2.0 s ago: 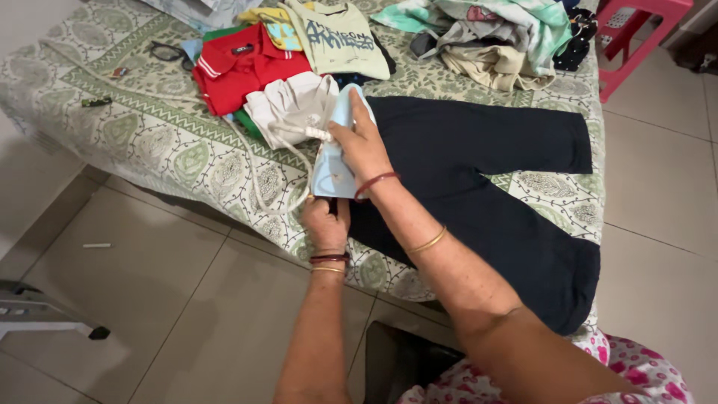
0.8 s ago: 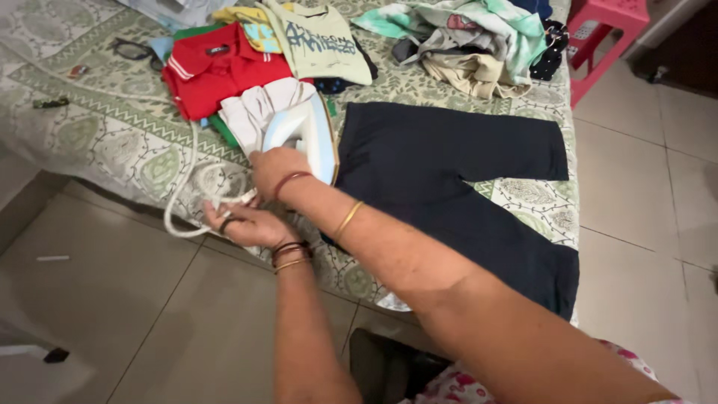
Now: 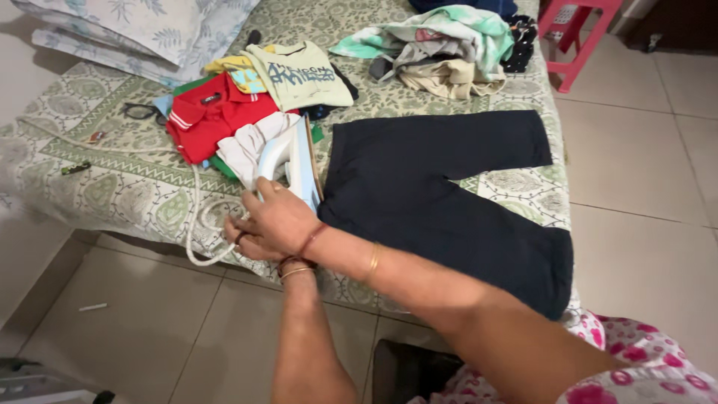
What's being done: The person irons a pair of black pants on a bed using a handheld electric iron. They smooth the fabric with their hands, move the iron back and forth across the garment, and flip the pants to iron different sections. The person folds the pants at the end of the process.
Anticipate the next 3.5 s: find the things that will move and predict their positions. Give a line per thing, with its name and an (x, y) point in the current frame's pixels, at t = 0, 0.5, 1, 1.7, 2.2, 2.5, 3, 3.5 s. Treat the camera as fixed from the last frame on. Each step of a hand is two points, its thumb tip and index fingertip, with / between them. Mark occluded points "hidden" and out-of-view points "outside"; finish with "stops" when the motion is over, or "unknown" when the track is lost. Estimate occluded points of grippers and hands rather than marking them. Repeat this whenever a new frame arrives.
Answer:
light blue and white electric iron: (292, 166) (292, 166) (292, 166) (291, 174) (297, 191) (291, 190) stops
black pants: (432, 182) (432, 182) (432, 182) (425, 194) (445, 192) (446, 192) (439, 181) (431, 184)
left hand: (242, 219)/(227, 218) (253, 209)/(222, 204) (281, 184)/(229, 202) (313, 177)/(262, 169) (299, 198)/(255, 201) (307, 192)/(243, 204) (376, 189)/(361, 184) (374, 160)/(361, 166)
right hand: (246, 227)/(251, 200) (409, 242)/(412, 212) (409, 253)/(411, 219) (444, 268)/(430, 256) (487, 259)/(480, 245) (472, 282)/(490, 239) (499, 290)/(508, 270) (519, 236)/(527, 222)

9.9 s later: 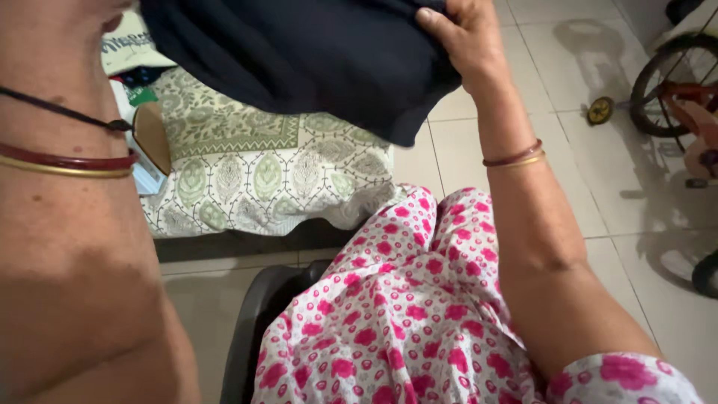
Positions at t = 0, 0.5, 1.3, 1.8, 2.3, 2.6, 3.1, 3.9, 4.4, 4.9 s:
black pants: (320, 56) (298, 66) (301, 107) (296, 122) (291, 128) (294, 132) (290, 132) (290, 120) (291, 119) (279, 122)
right hand: (431, 12)/(429, 15) (400, 3)/outside (374, 136)/(365, 129) (376, 109)/(375, 111) (363, 70)/(358, 71) (380, 68)/(389, 52) (355, 61)/(348, 57) (340, 51)/(338, 41) (394, 48)/(391, 60) (367, 65)/(378, 41)

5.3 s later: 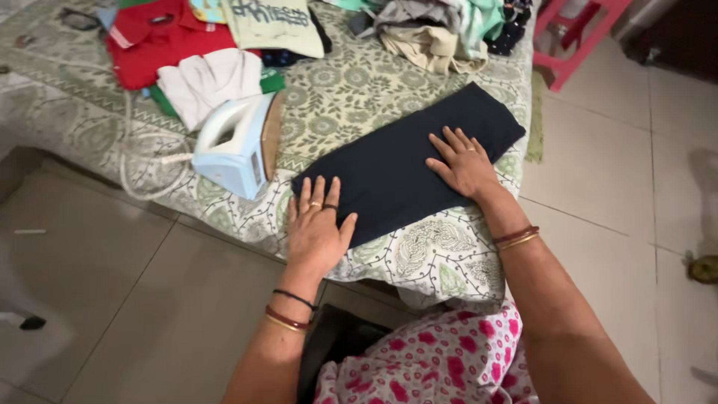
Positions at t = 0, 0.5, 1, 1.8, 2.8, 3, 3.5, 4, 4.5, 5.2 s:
light blue and white electric iron: (239, 146) (239, 146) (236, 138) (385, 183) (355, 204) (346, 194) (346, 200) (347, 190) (378, 203) (378, 203)
left hand: (352, 212)/(333, 174) (315, 187)/(309, 171) (236, 196)/(218, 169) (311, 198)/(304, 176) (296, 182)/(295, 172) (300, 184)/(297, 177) (294, 184)/(291, 183) (282, 186)/(282, 178) (280, 195)/(278, 185) (268, 182)/(266, 178)
right hand: (428, 161)/(431, 132) (361, 191)/(359, 162) (210, 195)/(192, 145) (383, 214)/(403, 165) (363, 223)/(372, 177) (358, 221)/(361, 169) (322, 183)/(326, 160) (328, 164)/(325, 156) (367, 176)/(362, 168) (369, 180)/(360, 172)

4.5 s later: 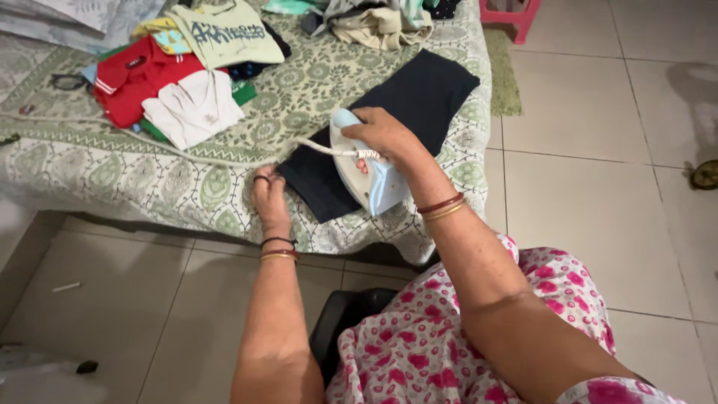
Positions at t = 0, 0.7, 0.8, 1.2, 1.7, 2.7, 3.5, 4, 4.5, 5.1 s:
light blue and white electric iron: (365, 163) (366, 164) (365, 164) (369, 160) (392, 137) (397, 135) (387, 120) (402, 114) (423, 108) (394, 143)
left hand: (280, 177)/(276, 169) (268, 170)/(265, 167) (267, 167)/(266, 163) (281, 172)/(269, 168) (282, 172)/(268, 168) (320, 193)/(306, 191) (349, 145)/(324, 128) (347, 146)/(322, 128) (345, 145)/(321, 127) (352, 147)/(328, 128)
right hand: (342, 130)/(338, 127) (346, 135)/(338, 133) (343, 135)/(336, 133) (348, 130)/(342, 128) (371, 100)/(371, 97) (380, 103)/(378, 93) (374, 78)/(383, 63) (392, 72)/(405, 69) (407, 66)/(428, 54) (392, 100)/(398, 87)

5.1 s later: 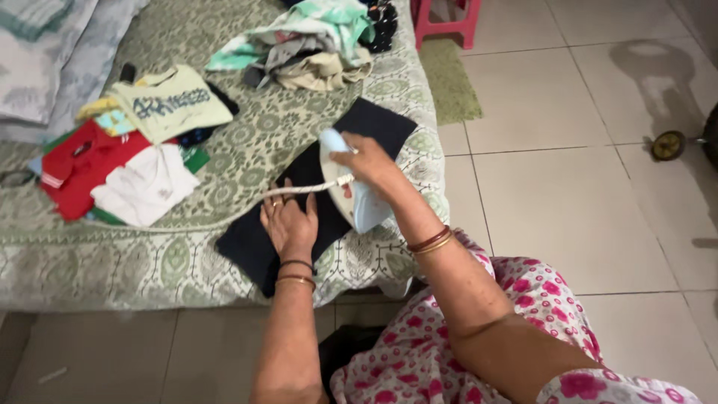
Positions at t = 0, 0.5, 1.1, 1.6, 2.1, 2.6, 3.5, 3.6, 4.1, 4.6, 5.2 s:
light blue and white electric iron: (352, 183) (350, 194) (346, 210) (346, 207) (352, 216) (330, 233) (301, 248) (306, 249) (320, 257) (327, 263) (342, 232)
black pants: (314, 191) (314, 191) (314, 191) (314, 191) (314, 191) (314, 191) (314, 191) (314, 191) (314, 191) (332, 175) (337, 161)
left hand: (312, 195)/(286, 180) (310, 194)/(284, 179) (294, 204)/(265, 192) (294, 205)/(263, 194) (294, 205)/(263, 195) (262, 232)/(241, 223) (241, 232)/(232, 241) (242, 232)/(233, 241) (223, 276)/(221, 279) (270, 244)/(269, 223) (271, 243)/(262, 228)
right hand: (338, 149)/(344, 133) (327, 172)/(327, 156) (327, 191)/(325, 169) (328, 190)/(323, 170) (332, 199)/(323, 182) (315, 219)/(306, 196) (290, 233)/(283, 207) (293, 235)/(289, 208) (303, 246)/(299, 214) (317, 257)/(314, 219) (335, 227)/(341, 190)

